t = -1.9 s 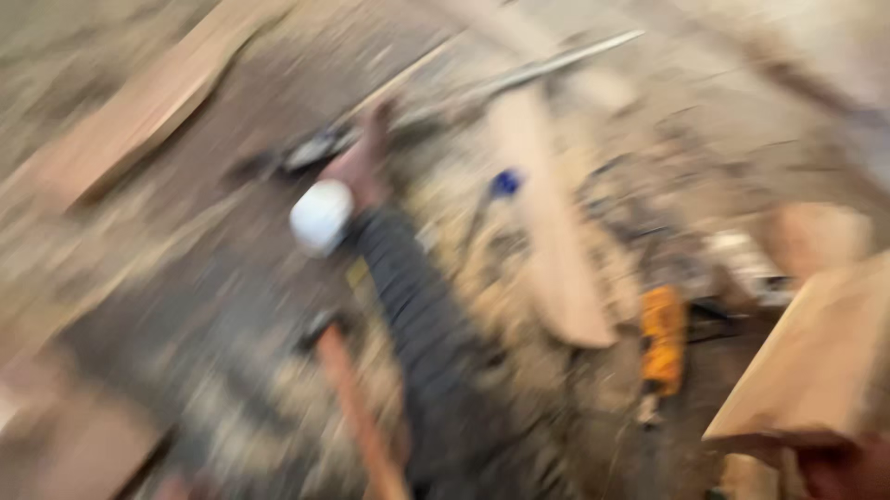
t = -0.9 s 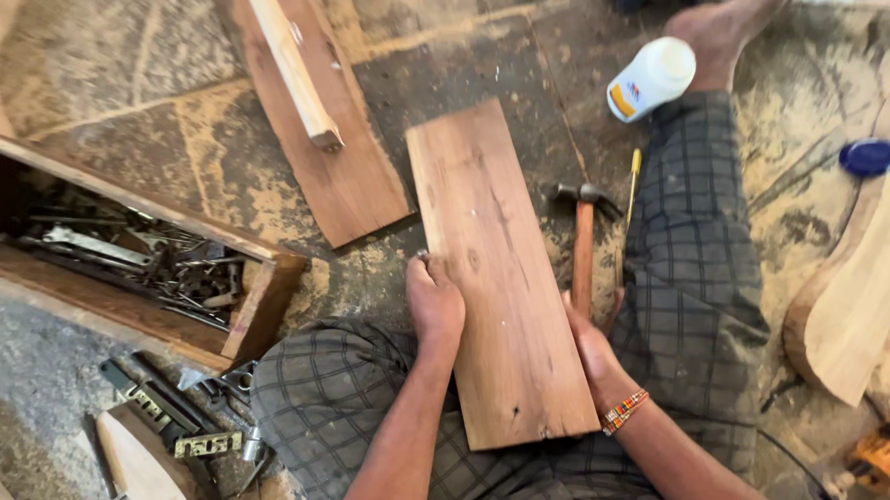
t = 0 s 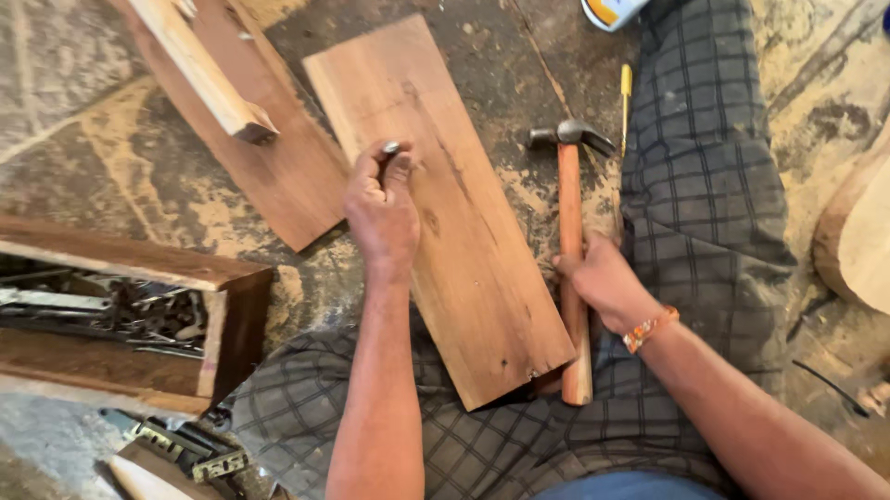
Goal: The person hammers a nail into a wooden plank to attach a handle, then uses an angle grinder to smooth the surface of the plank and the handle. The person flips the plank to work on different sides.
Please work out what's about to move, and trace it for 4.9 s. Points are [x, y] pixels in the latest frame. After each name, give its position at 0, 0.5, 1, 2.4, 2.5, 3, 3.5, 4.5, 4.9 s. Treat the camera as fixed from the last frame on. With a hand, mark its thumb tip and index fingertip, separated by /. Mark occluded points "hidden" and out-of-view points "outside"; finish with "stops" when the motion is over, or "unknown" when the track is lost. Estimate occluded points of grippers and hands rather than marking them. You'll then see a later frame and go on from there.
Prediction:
claw hammer with wooden handle: [572, 250] [679, 227] [595, 248] [576, 197] [618, 182] [550, 231] [587, 170] [589, 245] [544, 236]
small metal nail punch: [389, 153] [428, 165] [413, 158] [412, 155] [396, 157] [396, 156] [419, 155] [394, 153] [401, 157]
left hand: [404, 153]/[402, 144] [438, 163]/[433, 152] [420, 165]/[420, 142] [421, 159]/[416, 145] [406, 155]/[403, 138] [403, 158]/[402, 142] [420, 157]/[416, 135] [401, 157]/[398, 139] [405, 159]/[404, 140]
right hand: [556, 260]/[558, 248] [659, 299]/[658, 257] [616, 342]/[617, 286] [613, 296]/[619, 225] [636, 295]/[672, 214] [599, 323]/[609, 259] [626, 293]/[662, 224] [596, 331]/[624, 253] [563, 320]/[581, 253]

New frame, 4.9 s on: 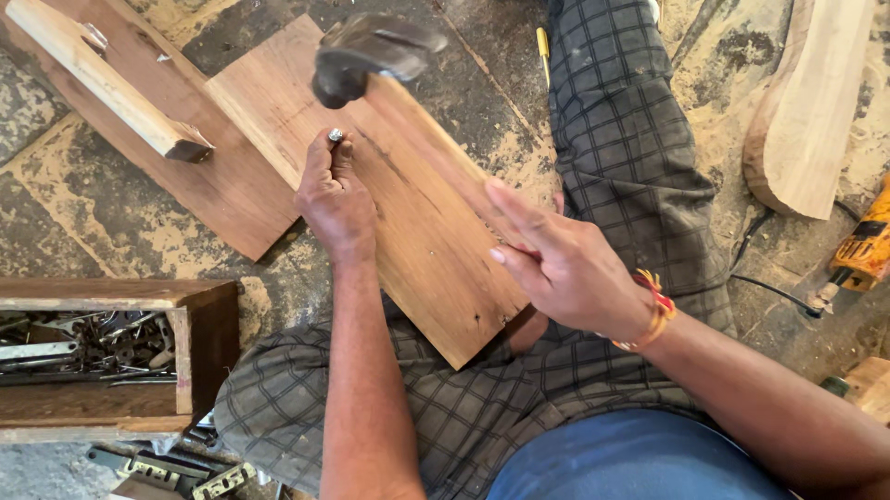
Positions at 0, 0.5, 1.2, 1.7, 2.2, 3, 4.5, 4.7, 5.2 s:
claw hammer with wooden handle: [466, 178] [575, 96] [516, 178] [458, 182] [636, 92] [567, 243] [556, 248] [561, 254] [519, 144]
small metal nail punch: [335, 142] [340, 140] [309, 147] [326, 145] [335, 141] [314, 148] [331, 160] [341, 157] [351, 151]
left hand: [340, 143]/[335, 126] [342, 142]/[333, 125] [320, 144]/[320, 131] [334, 147]/[329, 129] [337, 144]/[327, 128] [331, 148]/[333, 142] [346, 158]/[340, 149] [354, 154]/[348, 144] [358, 151]/[351, 138]
right hand: [500, 254]/[496, 183] [551, 212]/[600, 119] [530, 255]/[550, 167] [500, 265]/[495, 190] [579, 209]/[630, 121] [547, 259]/[553, 206] [507, 256]/[513, 189] [543, 262]/[556, 198] [539, 252]/[546, 184]

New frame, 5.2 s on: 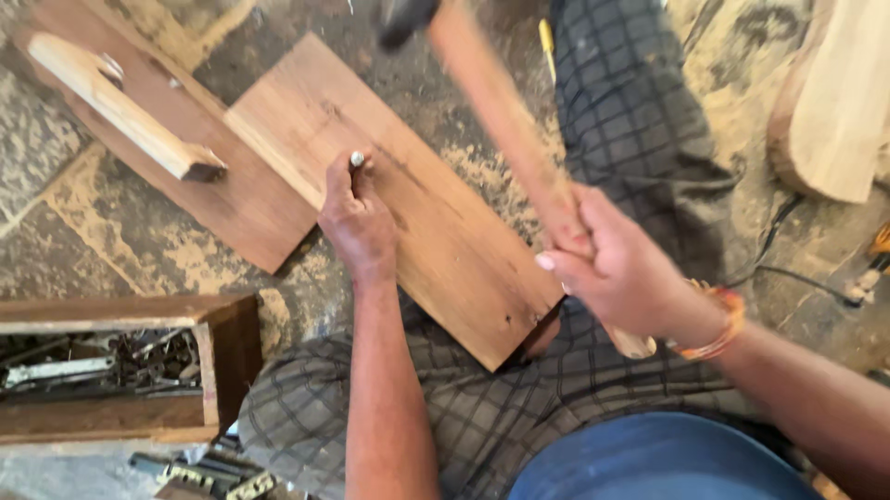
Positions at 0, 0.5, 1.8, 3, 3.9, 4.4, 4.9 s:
claw hammer with wooden handle: [521, 150] [505, 148] [787, 220] [570, 219] [564, 245] [517, 198] [753, 216]
small metal nail punch: [357, 164] [366, 158] [370, 151] [367, 150] [355, 161] [381, 154] [386, 143]
left hand: [364, 163]/[356, 151] [364, 157]/[354, 142] [368, 154]/[359, 139] [366, 161]/[366, 141] [365, 156]/[355, 147] [382, 156]/[375, 139] [383, 149]/[378, 133]
right hand: [548, 258]/[551, 189] [544, 236]/[555, 229] [621, 284]/[602, 261] [565, 241]/[576, 252] [547, 261]/[563, 271] [543, 272]/[571, 258] [588, 307]/[587, 297]

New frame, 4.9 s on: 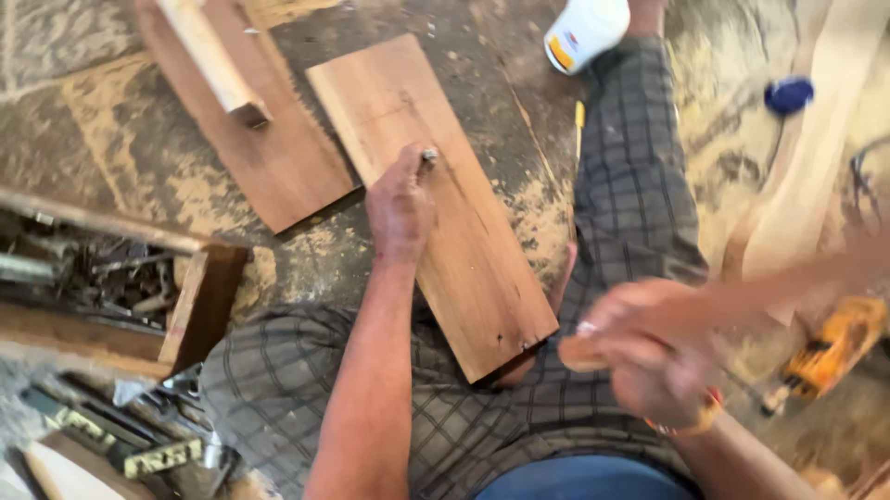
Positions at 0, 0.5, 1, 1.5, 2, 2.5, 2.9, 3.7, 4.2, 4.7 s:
wooden plank with handle: [437, 208] [437, 208] [437, 208] [437, 208] [437, 208] [437, 208] [435, 194] stops
claw hammer with wooden handle: [765, 294] [570, 242] [572, 246] [526, 250] [548, 238] [582, 285] [557, 284] [545, 285] [577, 287] [593, 295]
small metal nail punch: [428, 160] [393, 144] [416, 155] [430, 158] [433, 148] [392, 149] [409, 186] [432, 248] [439, 239] [446, 236]
left hand: [424, 164]/[425, 148] [408, 143]/[405, 137] [421, 154]/[420, 142] [429, 162]/[429, 140] [428, 153]/[427, 140] [395, 147]/[395, 138] [417, 188]/[417, 182] [446, 248]/[442, 238] [447, 240]/[442, 229] [451, 238]/[452, 225]
right hand: [600, 345]/[597, 338] [559, 301]/[562, 306] [561, 308]/[564, 307] [531, 300]/[558, 296] [541, 283]/[550, 267] [563, 270]/[550, 293] [512, 287]/[532, 231] [530, 311]/[571, 253] [566, 336]/[564, 307] [610, 377]/[644, 320]

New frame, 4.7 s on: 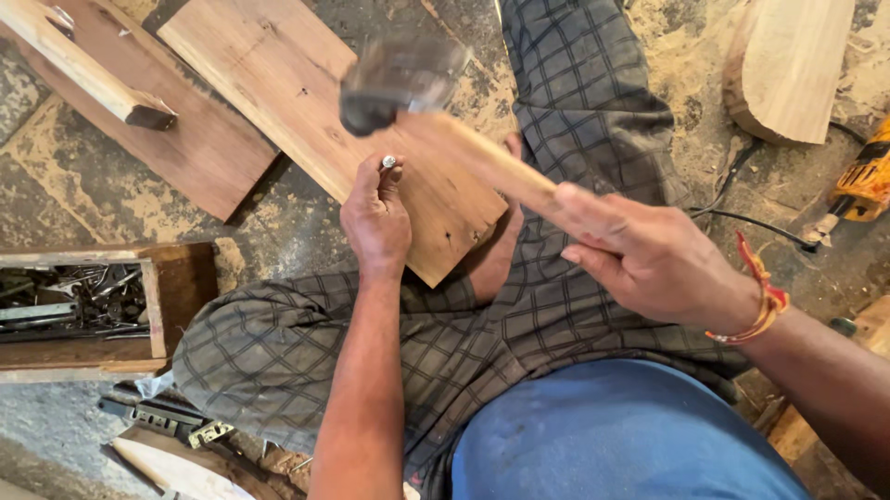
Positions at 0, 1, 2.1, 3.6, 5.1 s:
wooden plank with handle: [337, 122] [337, 122] [337, 122] [337, 122] [398, 140]
claw hammer with wooden handle: [515, 178] [521, 177] [744, 120] [537, 171] hidden
small metal nail punch: [387, 167] [357, 165] [395, 159] [396, 162] [336, 183]
left hand: [392, 167]/[387, 153] [374, 160]/[371, 153] [396, 164]/[392, 148] [399, 162]/[395, 150] [347, 167]/[361, 172]
right hand: [567, 260]/[566, 186] [578, 263]/[579, 194] [586, 237]/[572, 186] [582, 258]/[591, 202] [527, 140]/[516, 114]

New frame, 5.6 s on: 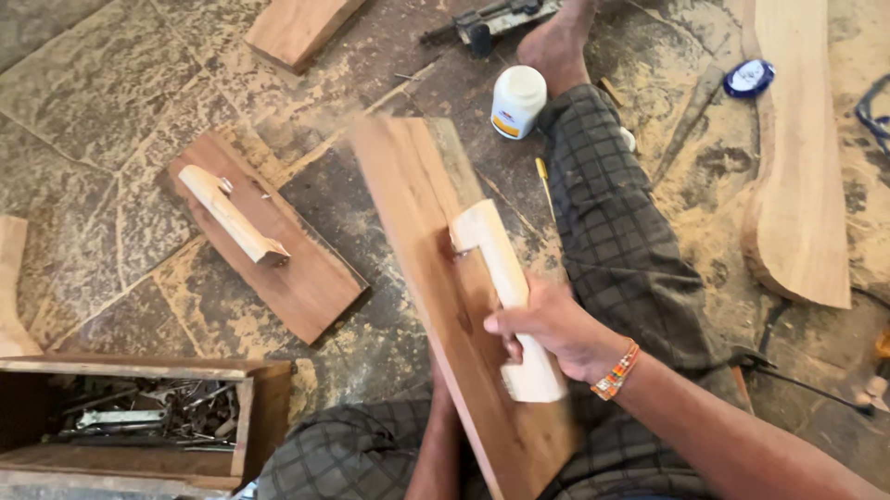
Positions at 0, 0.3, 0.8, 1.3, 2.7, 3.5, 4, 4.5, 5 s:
wooden plank with handle: [466, 312] [465, 286] [434, 233] [413, 229] [408, 236] [413, 327] [395, 329] [404, 311] [445, 302]
small metal nail punch: [404, 323] [405, 325] [412, 319] [441, 295] hidden hidden hidden hidden hidden
left hand: [452, 314]/[466, 311] [414, 316]/[427, 318] [420, 312]/[431, 314] [453, 291]/[460, 295] [372, 236]/[392, 230] [393, 334]/[421, 297] [353, 328]/[378, 282] [362, 320]/[383, 284] [401, 306]/[429, 268]
right hand: [493, 322]/[494, 300] [477, 296]/[477, 270] [400, 239]/[414, 224] [470, 249]/[471, 236] [681, 291]/[698, 277] [549, 483]/[486, 390] [510, 368]/[492, 315] [532, 347]/[528, 302] [558, 355]/[556, 339]

